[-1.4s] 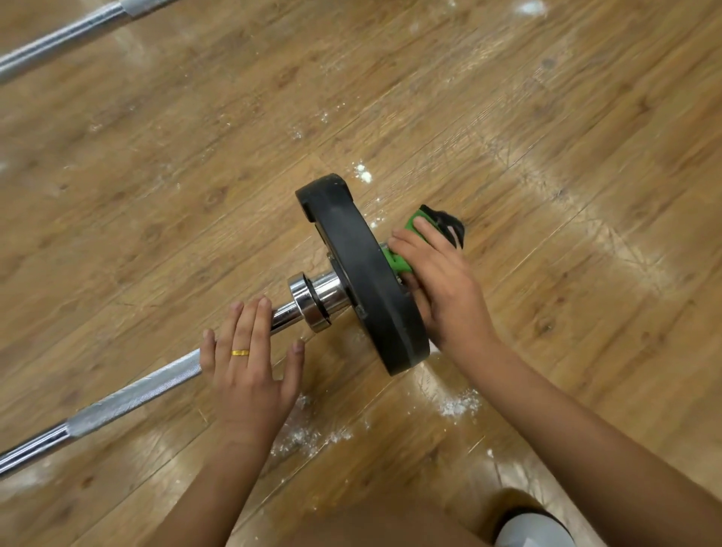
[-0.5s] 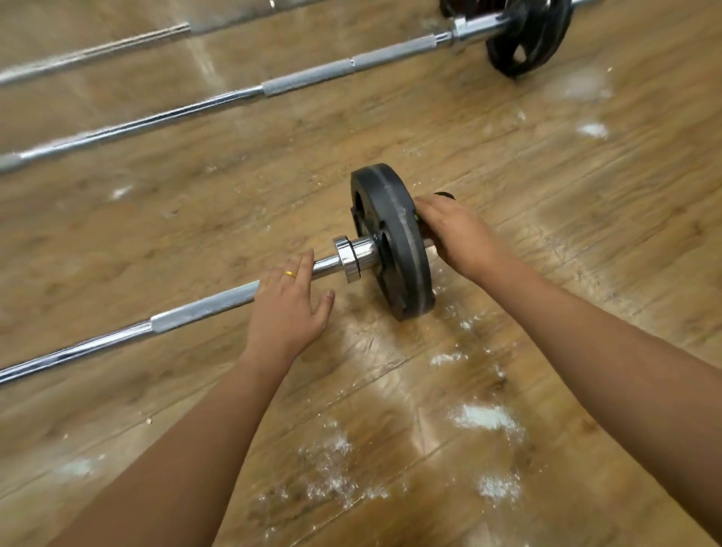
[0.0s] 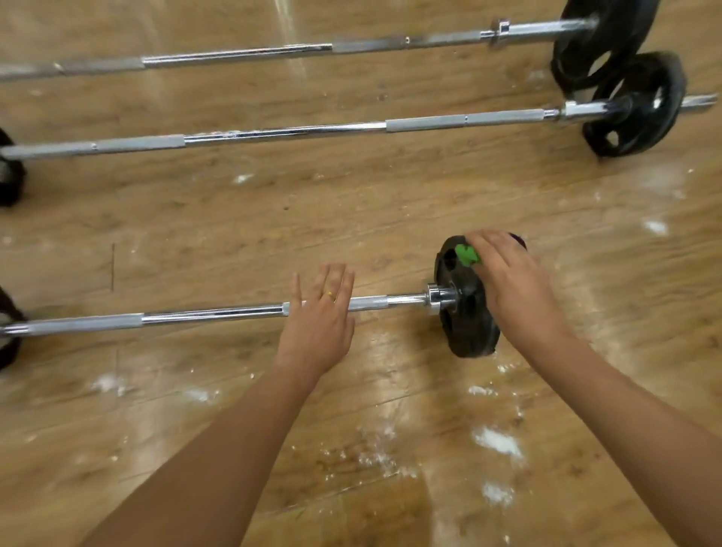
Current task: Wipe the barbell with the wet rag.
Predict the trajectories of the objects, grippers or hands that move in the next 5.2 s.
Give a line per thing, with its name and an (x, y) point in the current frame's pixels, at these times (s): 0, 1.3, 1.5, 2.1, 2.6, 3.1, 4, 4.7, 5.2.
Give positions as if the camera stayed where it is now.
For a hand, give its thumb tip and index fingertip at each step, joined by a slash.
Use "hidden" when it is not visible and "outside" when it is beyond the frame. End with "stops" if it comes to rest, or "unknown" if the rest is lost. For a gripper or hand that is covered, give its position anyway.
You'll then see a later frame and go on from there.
green and black rag: (474, 254) outside outside outside outside (683, 82) (692, 112) (696, 122) (720, 143)
long-sleeved chrome barbell with small black plates: (338, 129) (338, 129) (338, 129) (338, 129) (338, 129) (338, 129) (583, 122) (591, 130) (603, 142)
left hand: (350, 315)/(345, 268) (626, 139)/(619, 92) (654, 89)/(655, 42) (623, 46)/(629, 16) (664, 54)/(658, 28) (620, 87)/(608, 69) (630, 111)/(614, 98) (636, 126)/(620, 110) (643, 152)/(631, 133)
right hand: (483, 266)/(472, 238) outside outside outside outside (689, 88)/(684, 76) (694, 116)/(687, 111) (699, 122)/(689, 119) (720, 146)/(715, 137)

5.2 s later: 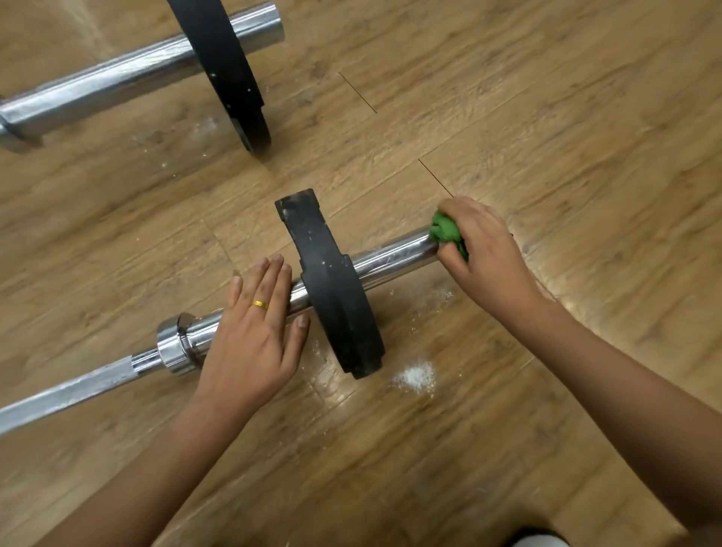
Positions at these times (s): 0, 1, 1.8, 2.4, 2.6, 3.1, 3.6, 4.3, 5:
green and black rag: (448, 229) (424, 198) (434, 194) (448, 217) (450, 225) (449, 261) (457, 274) (435, 243) (409, 192)
long-sleeved chrome barbell with small black plates: (203, 334) (188, 315) (198, 303) (208, 323) (209, 330) (205, 359) (210, 373) (195, 332) (187, 288)
left hand: (303, 312)/(284, 264) (290, 282)/(276, 238) (305, 297)/(273, 240) (320, 331)/(288, 268) (322, 339)/(291, 278) (311, 369)/(283, 308) (313, 398)/(288, 330) (300, 337)/(273, 276) (297, 296)/(261, 231)
right hand: (446, 240)/(440, 213) (425, 202)/(424, 194) (434, 199)/(428, 191) (448, 223)/(441, 214) (450, 231)/(441, 220) (439, 271)/(438, 246) (448, 283)/(445, 258) (432, 250)/(425, 230) (407, 199)/(403, 185)

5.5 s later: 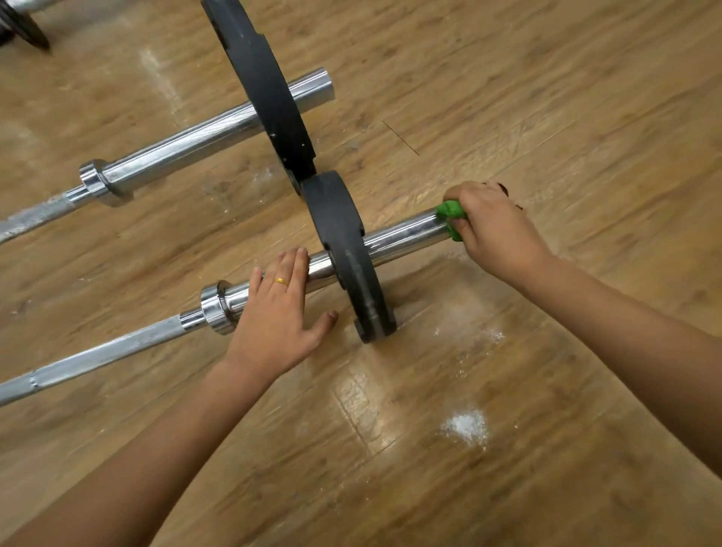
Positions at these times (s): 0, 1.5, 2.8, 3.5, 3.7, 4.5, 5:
green and black rag: (453, 213) (487, 243) (503, 293) (529, 347) (534, 351) (534, 385) (558, 381)
long-sleeved chrome barbell with small black plates: (235, 301) (250, 343) (258, 400) (271, 454) (274, 463) (282, 487) (283, 496)
left hand: (334, 308)/(301, 248) (355, 367)/(315, 298) (368, 416)/(327, 343) (382, 493)/(347, 405) (378, 508)/(349, 416) outside/(358, 450) outside/(360, 460)
right hand: (457, 220)/(447, 209) (482, 254)/(477, 232) (502, 302)/(492, 286) (531, 360)/(514, 338) (537, 363)/(523, 341) (532, 398)/(514, 370) (557, 391)/(542, 363)

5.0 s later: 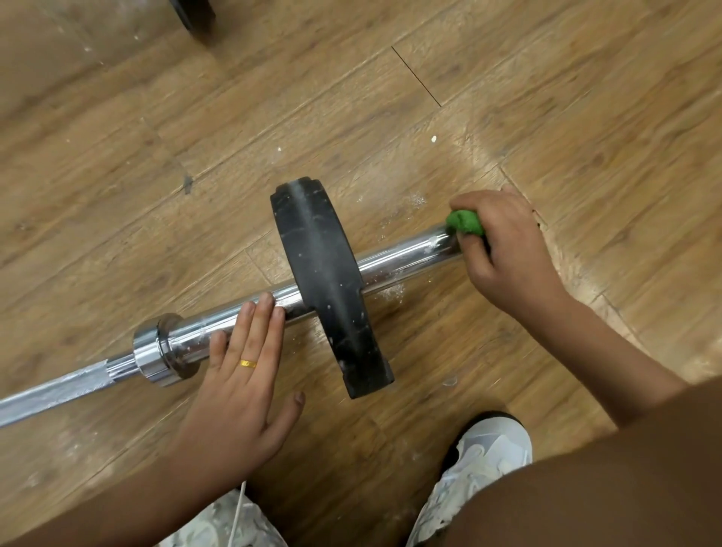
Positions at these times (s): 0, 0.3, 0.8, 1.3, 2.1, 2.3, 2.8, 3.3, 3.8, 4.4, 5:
green and black rag: (467, 222) (453, 208) (429, 184) (395, 179) (377, 124) (373, 133) (377, 109) (377, 116) (345, 92) (346, 70) (334, 115)
long-sleeved chrome barbell with small black plates: (194, 339) (184, 321) (170, 285) (161, 258) (129, 216) (129, 206) (129, 193) (140, 198) (128, 176) (124, 166) (133, 184)
left hand: (300, 386)/(276, 306) (300, 360)/(268, 279) (301, 313)/(255, 234) (296, 281)/(244, 202) (279, 237)/(229, 151) (274, 223)/(219, 137) (271, 201)/(213, 120) (268, 226)/(212, 141) (252, 199)/(199, 110) (249, 189)/(193, 98) (266, 211)/(206, 126)
right hand: (465, 231)/(455, 208) (449, 216)/(442, 192) (426, 191)/(417, 175) (394, 187)/(382, 165) (382, 133)/(372, 118) (378, 150)/(363, 124) (381, 118)/(370, 93) (378, 128)/(367, 96) (349, 104)/(342, 80) (350, 84)/(343, 61) (336, 131)/(322, 95)

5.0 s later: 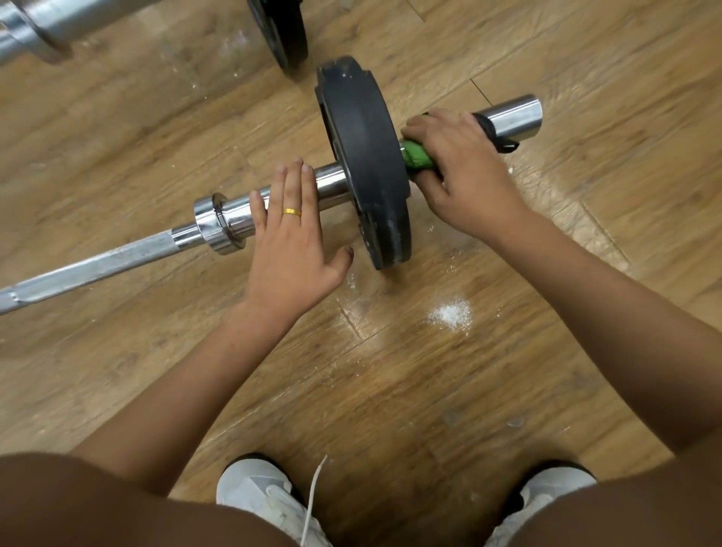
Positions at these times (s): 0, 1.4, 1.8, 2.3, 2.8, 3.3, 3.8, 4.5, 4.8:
green and black rag: (420, 155) (460, 202) (466, 213) (469, 265) (496, 275) (463, 289) (450, 247) (447, 204) (435, 192)
long-sleeved chrome barbell with small black plates: (238, 217) (247, 274) (252, 295) (260, 328) (277, 358) (274, 349) (260, 314) (251, 264) (247, 245)
left hand: (349, 243)/(303, 165) (364, 296)/(318, 228) (362, 308)/(323, 241) (374, 354)/(347, 278) (376, 396)/(353, 322) (373, 376)/(349, 310) (360, 330)/(337, 266) (355, 294)/(324, 230) (351, 266)/(321, 203)
right hand: (421, 170)/(409, 136) (467, 211)/(450, 180) (468, 222)/(462, 193) (468, 280)/(451, 242) (499, 283)/(494, 243) (461, 300)/(453, 262) (459, 252)/(448, 219) (460, 215)/(449, 171) (449, 197)/(427, 159)

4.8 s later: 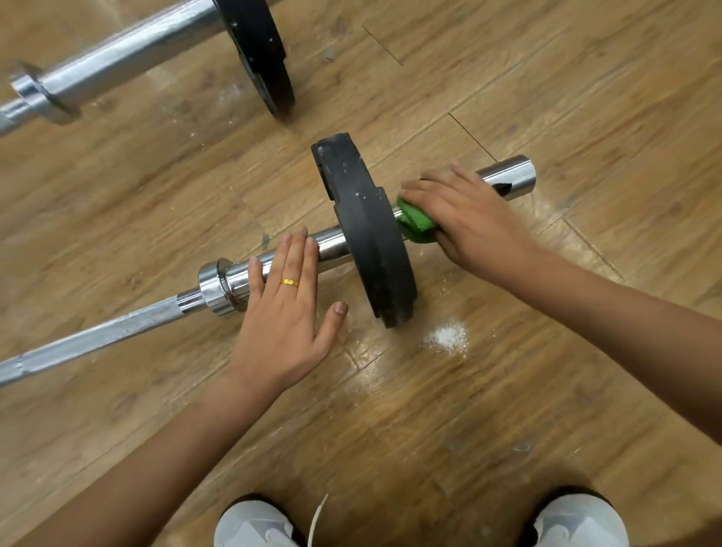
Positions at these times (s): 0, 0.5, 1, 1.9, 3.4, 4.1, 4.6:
green and black rag: (417, 219) (406, 199) (395, 194) (376, 143) (427, 149) (428, 171) (443, 167)
long-sleeved chrome barbell with small black plates: (238, 280) (232, 256) (227, 245) (210, 200) (228, 239) (251, 247) (247, 250)
left hand: (340, 295)/(308, 236) (324, 263)/(294, 206) (315, 279)/(294, 197) (303, 228)/(271, 144) (318, 284)/(290, 200) (263, 289)/(259, 206) (297, 299)/(261, 220)
right hand: (431, 223)/(408, 189) (416, 208)/(398, 175) (403, 195)/(377, 168) (386, 148)/(362, 120) (431, 150)/(421, 134) (425, 177)/(419, 154) (434, 168)/(435, 150)

